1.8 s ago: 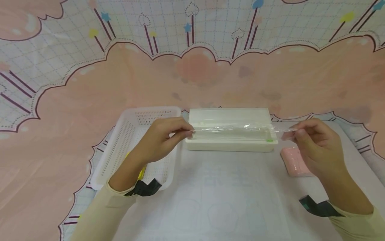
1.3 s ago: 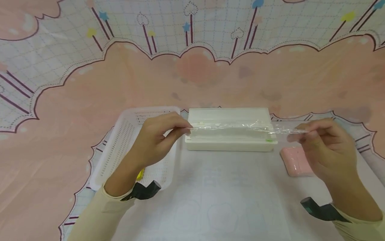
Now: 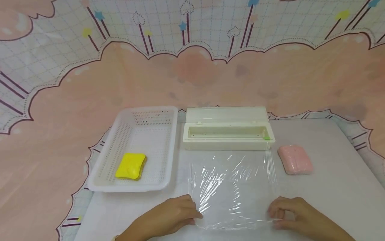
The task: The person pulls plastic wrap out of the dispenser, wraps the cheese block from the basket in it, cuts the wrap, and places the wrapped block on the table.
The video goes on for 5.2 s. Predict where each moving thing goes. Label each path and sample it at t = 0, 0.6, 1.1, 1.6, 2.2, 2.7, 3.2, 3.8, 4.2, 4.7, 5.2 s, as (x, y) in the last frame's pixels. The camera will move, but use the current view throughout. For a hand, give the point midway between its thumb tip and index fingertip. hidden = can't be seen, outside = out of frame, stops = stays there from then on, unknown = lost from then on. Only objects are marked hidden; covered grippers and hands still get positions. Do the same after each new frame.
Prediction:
yellow cheese block: (131, 166) (131, 166) (131, 166) (131, 166) (131, 166) (131, 166) (131, 166) (131, 166) (131, 167) (133, 168) (137, 158)
left hand: (192, 221) (193, 222) (197, 212) (201, 200) unknown
right hand: (270, 222) (266, 230) (260, 211) (252, 201) stops

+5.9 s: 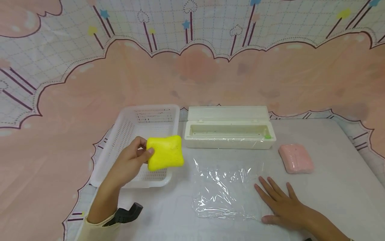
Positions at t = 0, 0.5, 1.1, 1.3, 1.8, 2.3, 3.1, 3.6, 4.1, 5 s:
yellow cheese block: (165, 153) (216, 174) (235, 182) stops
left hand: (150, 149) (199, 169) (219, 177) (220, 180) (220, 179) (220, 179) (220, 181) (219, 184) (201, 215) (200, 198)

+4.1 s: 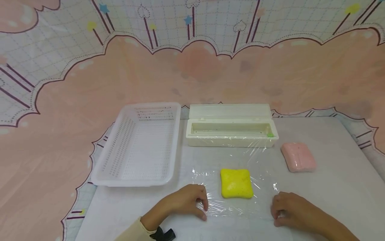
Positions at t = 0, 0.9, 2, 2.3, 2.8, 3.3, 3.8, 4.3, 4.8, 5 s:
yellow cheese block: (236, 183) (236, 183) (236, 183) (236, 183) (235, 183) (235, 182) (235, 181) (234, 165) (234, 158) (233, 155)
clear plastic wrap sheet: (233, 180) (234, 174) (234, 173) (234, 172) (234, 173) (234, 172) (234, 170) (233, 158) (234, 155) (233, 154)
left hand: (203, 214) (201, 198) (211, 183) (223, 189) (223, 191) (223, 190) (223, 186) (225, 166) (222, 153) (221, 149)
right hand: (269, 223) (271, 202) (256, 182) (241, 191) (239, 192) (239, 192) (238, 186) (237, 160) (236, 151) (235, 147)

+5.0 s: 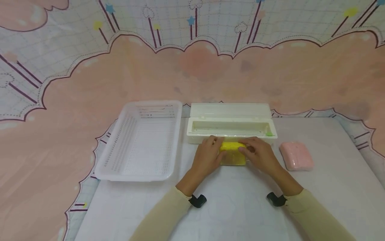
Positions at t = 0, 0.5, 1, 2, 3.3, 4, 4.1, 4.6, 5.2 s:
yellow cheese block: (233, 153) (233, 151) (233, 151) (247, 147) stops
clear plastic wrap sheet: (233, 152) (233, 150) (233, 150) (249, 148) stops
left hand: (221, 147) (222, 146) (222, 145) (256, 129) (263, 131) (264, 134) (263, 134) (265, 132) (255, 129)
right hand: (234, 146) (237, 144) (247, 140) (263, 132) stops

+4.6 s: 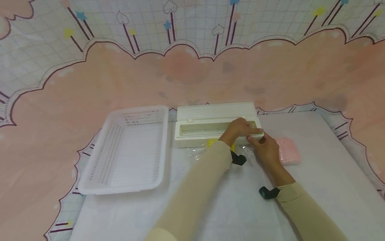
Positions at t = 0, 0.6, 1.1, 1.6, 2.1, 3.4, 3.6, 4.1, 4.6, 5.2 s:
yellow cheese block: (226, 147) (226, 147) (226, 147) (226, 147) (226, 147) (226, 147) (226, 147) (226, 147) (226, 147) (218, 151)
clear plastic wrap sheet: (233, 149) (233, 149) (233, 149) (233, 149) (233, 149) (233, 149) (233, 149) (233, 149) (233, 149) (219, 151)
green slide cutter: hidden hidden hidden hidden hidden (186, 135) (185, 135) (182, 135) (178, 136) (178, 136)
left hand: (251, 131) (241, 129) (234, 129) (219, 133) (204, 133) (179, 132) (177, 132) (174, 133) (207, 144) (214, 151)
right hand: (248, 133) (249, 133) (249, 133) (249, 133) (249, 133) (249, 134) (249, 134) (249, 134) (250, 133) (248, 141)

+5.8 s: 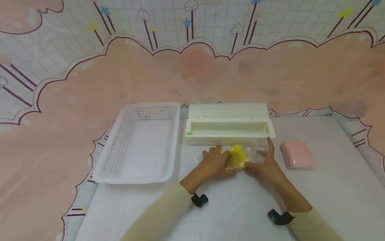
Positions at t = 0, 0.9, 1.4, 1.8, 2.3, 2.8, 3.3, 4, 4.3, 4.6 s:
yellow cheese block: (234, 158) (227, 169) (225, 174) stops
clear plastic wrap sheet: (234, 158) (225, 175) (224, 180) (226, 181) (225, 179) (225, 178) (225, 171) stops
left hand: (228, 164) (215, 170) (214, 174) (208, 182) (211, 193) (218, 193) (219, 183) (221, 185) (219, 181) (219, 176)
right hand: (253, 150) (229, 165) (228, 171) (235, 181) (233, 196) (228, 195) (226, 188) (223, 180) (223, 181) (226, 188)

